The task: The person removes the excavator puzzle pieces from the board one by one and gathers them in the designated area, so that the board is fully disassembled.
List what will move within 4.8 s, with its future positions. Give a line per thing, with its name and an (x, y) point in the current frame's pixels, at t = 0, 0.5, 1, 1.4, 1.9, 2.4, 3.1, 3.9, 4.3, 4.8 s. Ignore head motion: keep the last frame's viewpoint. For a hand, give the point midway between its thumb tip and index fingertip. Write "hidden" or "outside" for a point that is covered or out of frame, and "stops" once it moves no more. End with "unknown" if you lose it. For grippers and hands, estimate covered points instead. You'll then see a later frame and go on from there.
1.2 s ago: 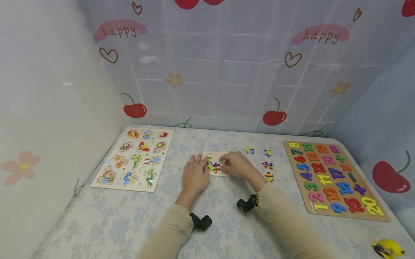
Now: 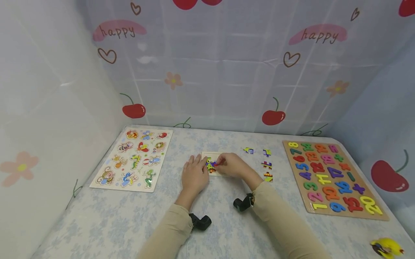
purple and red puzzle piece: (215, 165) (217, 161) (223, 158) (239, 155) (250, 159) stops
right hand: (219, 167) (221, 163) (228, 159) (243, 153) (253, 156) (252, 158) (238, 155) (210, 159) stops

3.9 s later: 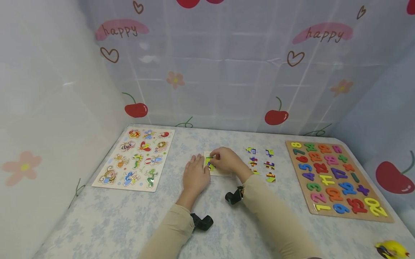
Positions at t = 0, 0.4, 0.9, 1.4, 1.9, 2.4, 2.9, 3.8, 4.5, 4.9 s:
lime green puzzle piece: (209, 161) (209, 161) (210, 159) (224, 153) (237, 148) (238, 148) (238, 148) hidden (238, 149) (238, 149)
right hand: (212, 159) (211, 160) (212, 159) (226, 151) (240, 147) (241, 147) (241, 148) (228, 150) (216, 162) (212, 167)

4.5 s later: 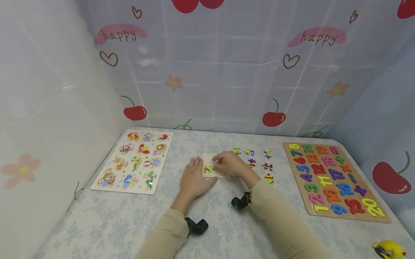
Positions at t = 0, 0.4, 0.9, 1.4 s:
green and orange puzzle piece: (208, 169) (207, 169) (209, 166) (226, 159)
right hand: (214, 164) (210, 169) (212, 166) (228, 158)

